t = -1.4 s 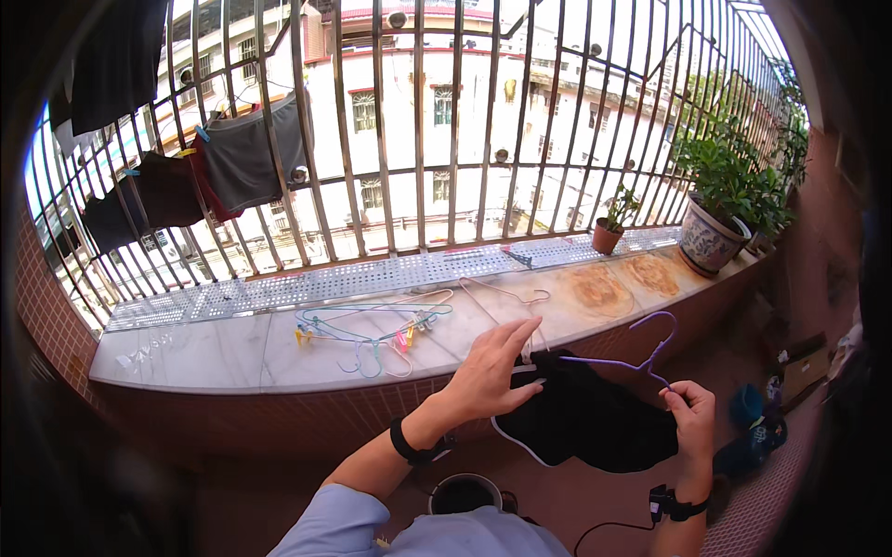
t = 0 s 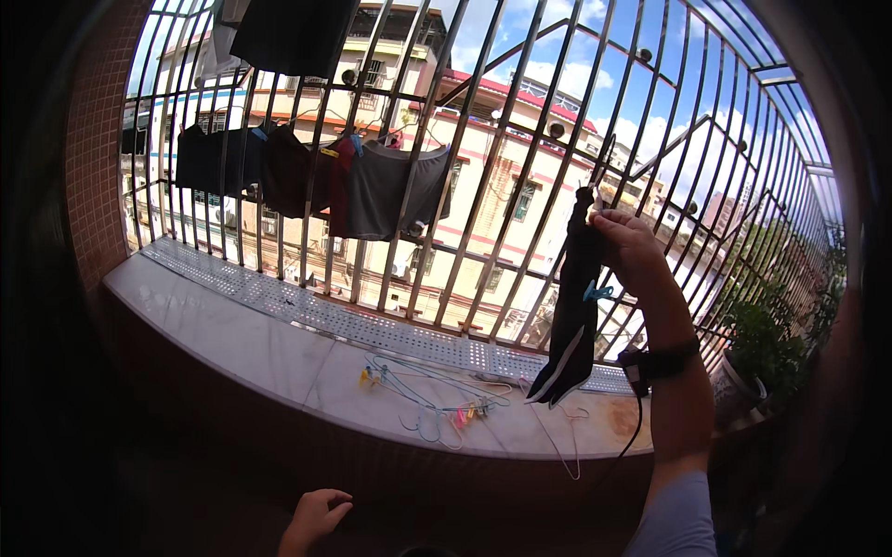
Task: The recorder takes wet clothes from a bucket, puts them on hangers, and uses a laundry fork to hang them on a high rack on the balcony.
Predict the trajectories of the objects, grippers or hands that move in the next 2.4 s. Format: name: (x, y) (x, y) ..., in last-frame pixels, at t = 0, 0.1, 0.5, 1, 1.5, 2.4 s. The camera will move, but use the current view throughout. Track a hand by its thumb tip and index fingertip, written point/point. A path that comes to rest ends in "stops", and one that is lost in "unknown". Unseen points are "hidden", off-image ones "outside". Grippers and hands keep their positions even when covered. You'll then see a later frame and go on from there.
black shorts clipped on a purple hanger: (576, 292) (582, 278) (535, 262) (522, 239) (519, 226) (500, 226)
left hand: (351, 505)/(349, 496) (344, 518)/(340, 510) (375, 518)/(364, 510) (354, 542)/(341, 533) (353, 555)/(337, 548) outside
right hand: (598, 215)/(588, 219) (600, 196)/(590, 197) (579, 182)/(568, 181) (554, 167)/(542, 169) (534, 157)/(525, 161) (532, 161)/(524, 171)

